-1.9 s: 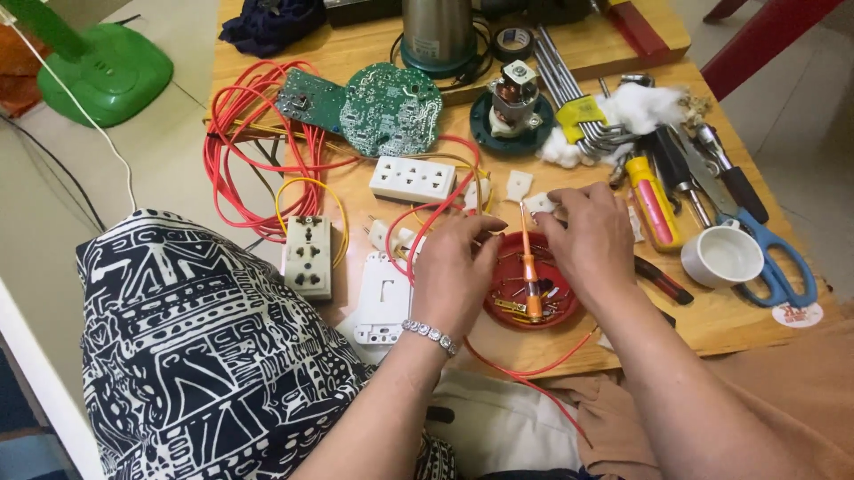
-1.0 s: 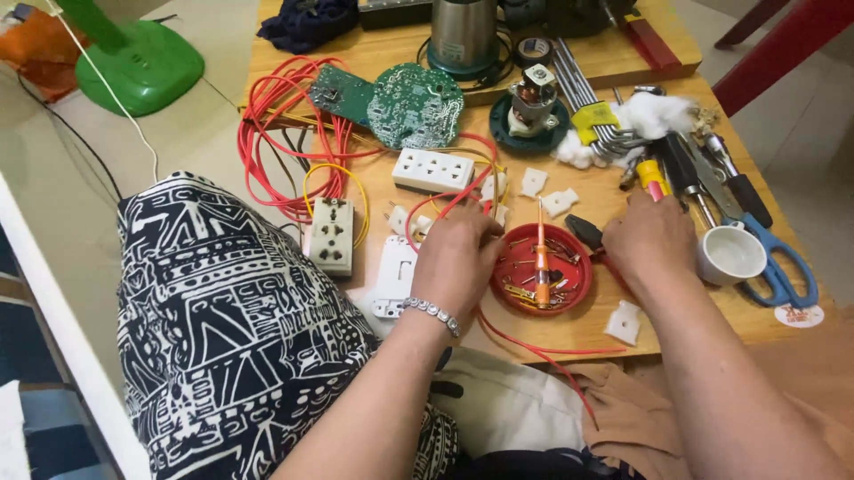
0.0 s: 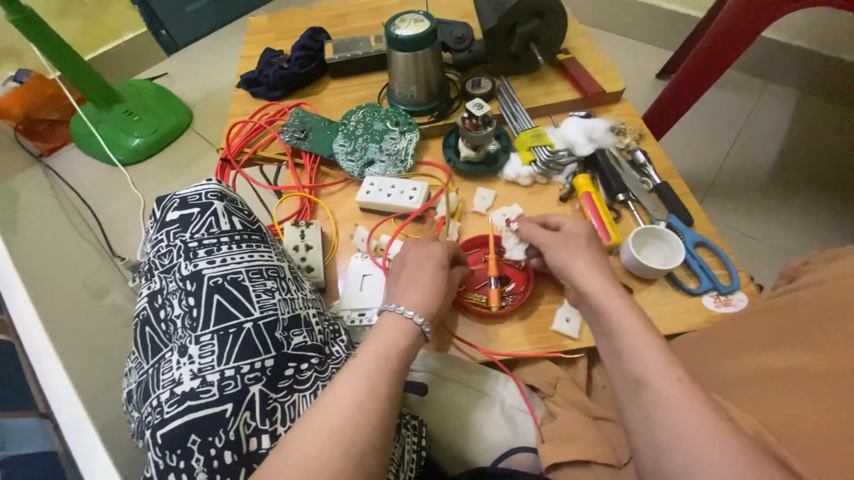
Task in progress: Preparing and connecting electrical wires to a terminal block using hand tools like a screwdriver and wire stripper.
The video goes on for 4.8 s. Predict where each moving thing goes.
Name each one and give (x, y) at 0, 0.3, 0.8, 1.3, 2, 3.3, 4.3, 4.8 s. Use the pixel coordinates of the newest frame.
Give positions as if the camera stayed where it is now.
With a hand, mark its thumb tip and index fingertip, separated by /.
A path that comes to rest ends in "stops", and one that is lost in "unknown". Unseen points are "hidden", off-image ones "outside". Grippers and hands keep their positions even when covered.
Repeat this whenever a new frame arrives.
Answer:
white plastic plug shell half: (514, 243) (479, 259) (480, 254) (484, 249) (486, 254) (494, 243) (503, 236) (505, 231)
red twin wire with brass pins: (454, 333) (440, 330) (437, 329) (444, 335) (450, 338) (439, 332) stops
left hand: (462, 274)/(462, 267) (460, 253)/(464, 242) (461, 256)/(461, 245) (471, 252)/(473, 242) (470, 256)/(476, 249) (459, 239)/(469, 232) (479, 256)/(489, 246) (487, 248)/(488, 246)
right hand: (512, 227)/(520, 226) (492, 260)/(493, 244) (486, 255)/(491, 236) (485, 255)/(493, 237) (485, 243)/(490, 242) (505, 223)/(507, 227) (507, 218)/(509, 215) (509, 214)/(512, 212)

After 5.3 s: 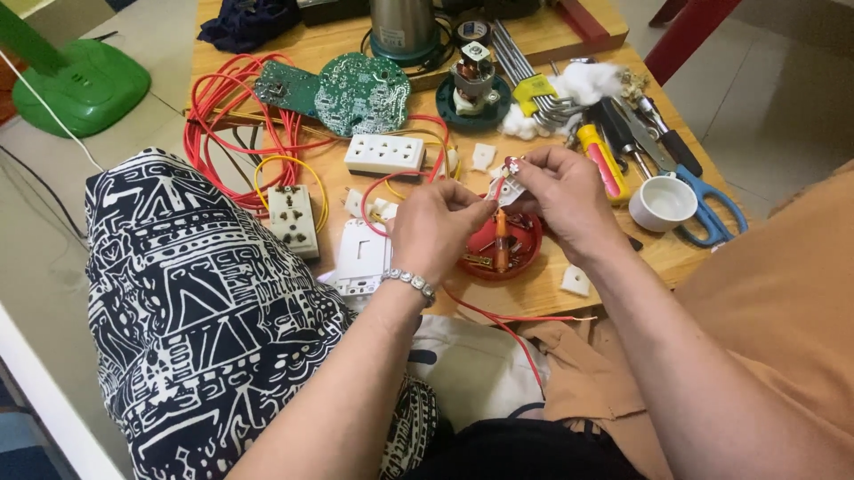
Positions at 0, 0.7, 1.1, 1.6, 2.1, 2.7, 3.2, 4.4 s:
white plastic plug shell half: (507, 189) (500, 193) (487, 207) (488, 221) (482, 215) (476, 182) (481, 177) (476, 173)
red twin wire with brass pins: (448, 292) (441, 284) (443, 283) (440, 280) (440, 277) stops
left hand: (486, 213)/(481, 215) (484, 213)/(480, 199) (497, 213)/(478, 197) (484, 201)/(477, 190) (479, 200)/(473, 189) (466, 172)/(452, 167) (457, 161)/(466, 175) (461, 163)/(459, 164)
right hand: (516, 164)/(520, 167) (501, 166)/(507, 169) (488, 183)/(490, 185) (490, 188)/(490, 189) (498, 168)/(491, 176) (469, 206)/(476, 204) (482, 198)/(485, 205) (475, 204)/(484, 212)

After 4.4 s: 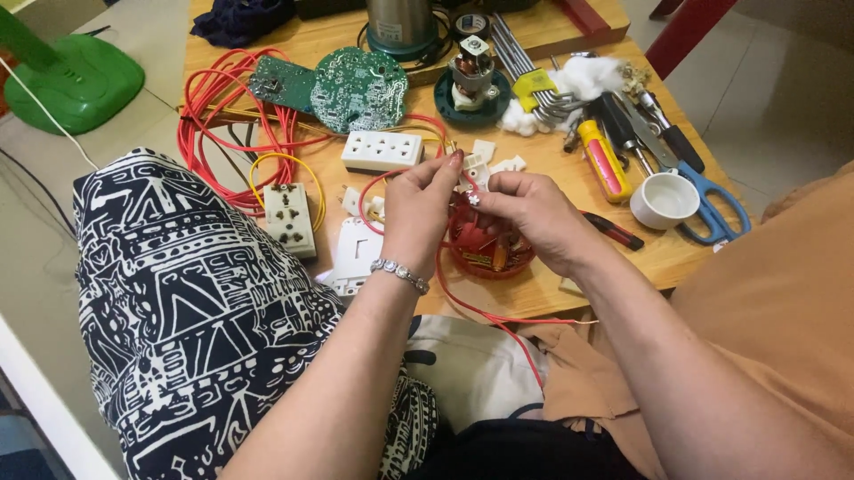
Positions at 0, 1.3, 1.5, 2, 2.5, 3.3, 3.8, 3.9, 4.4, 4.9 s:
white plastic plug shell half: (474, 171) (418, 151) (436, 157) (448, 161) (455, 164) (473, 165) (458, 160) (457, 159) (474, 155) (477, 144)
red twin wire with brass pins: (439, 271) (436, 265) (434, 266) (437, 269) (437, 270) (438, 273) (439, 274) (438, 277) (441, 289) (438, 274)
left hand: (458, 160)/(457, 161) (390, 142)/(407, 157) (415, 146)/(425, 167) (432, 149)/(431, 164) (441, 149)/(441, 161) (455, 146)/(462, 148) (440, 149)/(447, 154) (440, 148)/(444, 152) (456, 142)/(462, 141) (476, 155)/(464, 123)
right hand: (472, 201)/(482, 210) (479, 212)/(469, 228) (489, 206)/(478, 209) (488, 193)/(494, 191) (497, 183)/(498, 160) (500, 181)/(496, 177) (474, 199)/(494, 172) (463, 205)/(496, 171) (460, 201)/(491, 179) (477, 196)/(488, 184)

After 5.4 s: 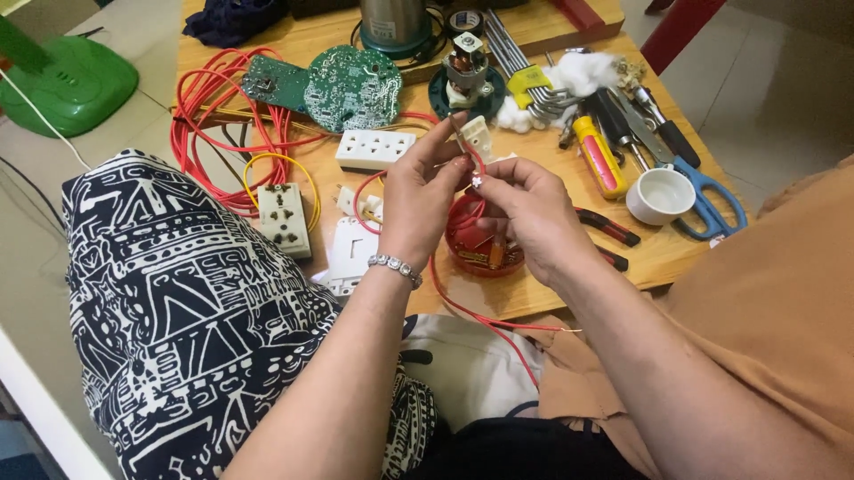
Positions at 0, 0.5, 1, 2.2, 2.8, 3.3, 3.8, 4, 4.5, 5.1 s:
white plastic plug shell half: (474, 137) (426, 166) (446, 160) (468, 150) (469, 150) (474, 147) (470, 153) stops
left hand: (460, 163)/(458, 114) (422, 174)/(413, 140) (443, 171)/(435, 145) (460, 159)/(451, 146) (459, 152)/(452, 150) (465, 155)/(456, 137) (459, 164)/(456, 138) (451, 160)/(449, 145) (457, 156)/(454, 159) (456, 156)/(454, 151)
right hand: (478, 183)/(480, 180) (494, 180)/(490, 161) (481, 180)/(487, 186) (491, 181)/(495, 188) (489, 175)/(495, 187) (487, 172)/(487, 169) (487, 175)/(491, 165) (482, 175)/(486, 161) (486, 179)/(490, 169) (482, 173)/(484, 169)

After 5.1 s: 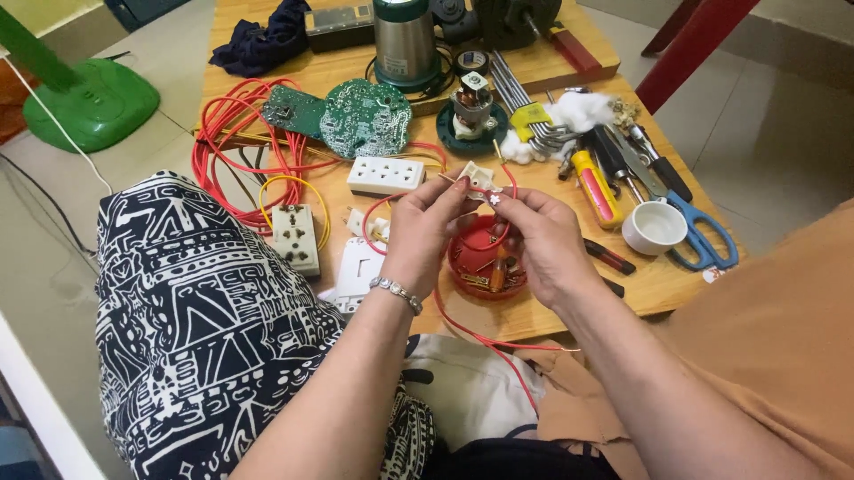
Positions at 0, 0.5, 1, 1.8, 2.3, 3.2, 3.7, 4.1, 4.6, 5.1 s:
white plastic plug shell half: (475, 179) (473, 177) (477, 180) (481, 183) (475, 184) (479, 180) (480, 181) (467, 180) (450, 180) (465, 182)
left hand: (468, 182)/(465, 176) (458, 176)/(459, 178) (468, 181)/(464, 179) (465, 182)/(464, 176) (452, 173)/(466, 186) (475, 179)/(469, 173) (475, 182)/(466, 179) (431, 181)/(426, 181) (459, 183)/(448, 175) (473, 190)/(460, 173)
right hand: (493, 199)/(494, 194) (489, 196)/(486, 195) (488, 202)/(487, 201) (492, 200)/(489, 204) (492, 203)/(489, 208) (490, 200)/(488, 205) (488, 207)/(484, 209) (510, 206)/(524, 185) (504, 194)/(503, 190) (499, 200)/(495, 196)

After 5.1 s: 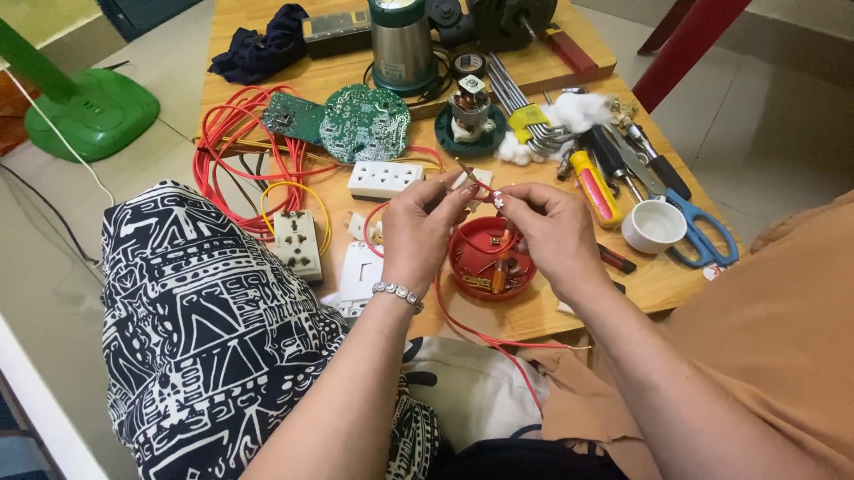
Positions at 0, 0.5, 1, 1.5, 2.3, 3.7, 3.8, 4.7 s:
left hand: (471, 192)/(458, 175) (473, 189)/(459, 172) (476, 191)/(459, 178) (456, 185)/(447, 189) (469, 185)/(459, 188) stops
right hand: (497, 202)/(494, 197) (501, 205)/(497, 203) (497, 211)/(497, 210) (486, 212)/(496, 201) (491, 211)/(486, 210) (484, 221)/(483, 209) (484, 217)/(481, 207) (477, 219)/(475, 208)

